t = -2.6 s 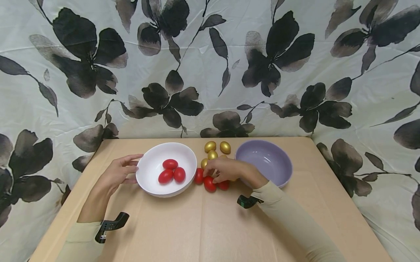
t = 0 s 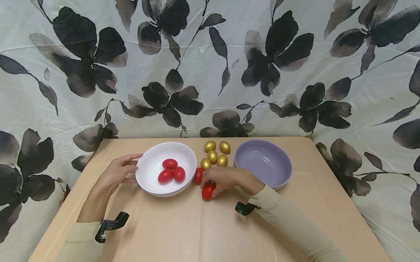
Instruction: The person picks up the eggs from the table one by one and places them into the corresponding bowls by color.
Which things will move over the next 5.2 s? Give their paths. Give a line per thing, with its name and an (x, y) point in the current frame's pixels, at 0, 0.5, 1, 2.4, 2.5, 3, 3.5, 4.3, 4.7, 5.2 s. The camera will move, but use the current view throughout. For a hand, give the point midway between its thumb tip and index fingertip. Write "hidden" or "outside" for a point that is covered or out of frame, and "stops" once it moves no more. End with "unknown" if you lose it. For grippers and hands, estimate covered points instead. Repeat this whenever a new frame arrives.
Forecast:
red egg: (209, 191) (208, 187) (205, 180) (193, 162) (192, 163) (189, 164) (186, 166) (185, 170) (182, 175) (182, 175)
right hand: (205, 195) (205, 190) (202, 184) (189, 165) (188, 166) (185, 167) (182, 169) (182, 173) (183, 170) (192, 165)

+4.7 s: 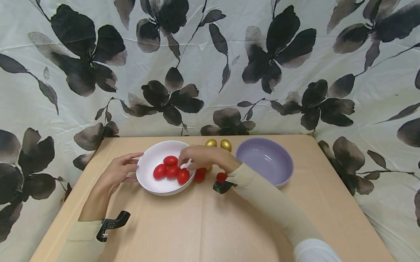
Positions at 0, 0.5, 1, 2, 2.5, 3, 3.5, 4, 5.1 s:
red egg: (222, 178) (222, 178) (222, 178) (222, 181) (219, 181) (218, 181) (215, 182) stops
right hand: (181, 170) (191, 165) (205, 171) (213, 176) (213, 177) (216, 180) (214, 182) (212, 182) (211, 185)

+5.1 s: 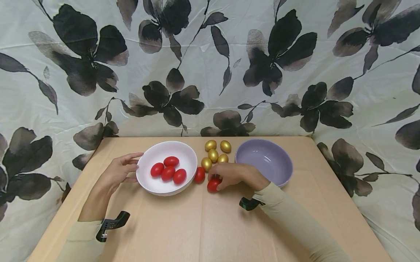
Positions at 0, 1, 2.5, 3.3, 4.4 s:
red egg: (214, 185) (211, 181) (200, 168) (190, 163) (185, 164)
right hand: (212, 188) (209, 184) (198, 170) (188, 165) (182, 167)

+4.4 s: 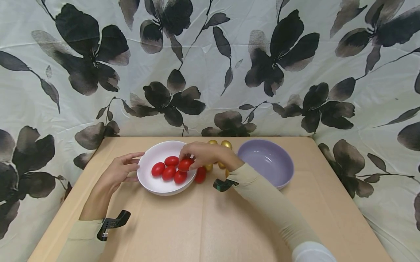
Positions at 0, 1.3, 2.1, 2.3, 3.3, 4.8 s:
right hand: (183, 167) (187, 164) (199, 169) (201, 170) (202, 173) (201, 184)

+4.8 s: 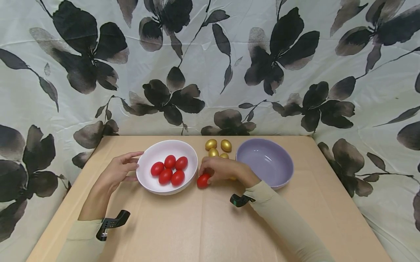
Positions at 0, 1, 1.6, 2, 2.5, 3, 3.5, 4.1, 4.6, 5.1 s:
red egg: (203, 180) (204, 182) (205, 179) (205, 177) (204, 174) (202, 173) (198, 169) (194, 167) (189, 166) (187, 166)
right hand: (202, 182) (202, 185) (203, 182) (202, 179) (201, 176) (200, 175) (196, 170) (192, 168) (188, 167) (185, 167)

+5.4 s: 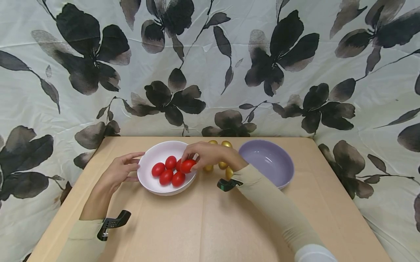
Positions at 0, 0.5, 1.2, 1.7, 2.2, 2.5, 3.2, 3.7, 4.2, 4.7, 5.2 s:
left hand: (139, 159) (139, 159) (140, 159) (140, 159) (140, 159) (139, 157) (145, 146) (160, 148) (179, 155) (197, 163) (215, 173)
right hand: (185, 168) (184, 169) (186, 166) (192, 162) (202, 157) (209, 153) (231, 146) (247, 145) (266, 144) (278, 145) (283, 147)

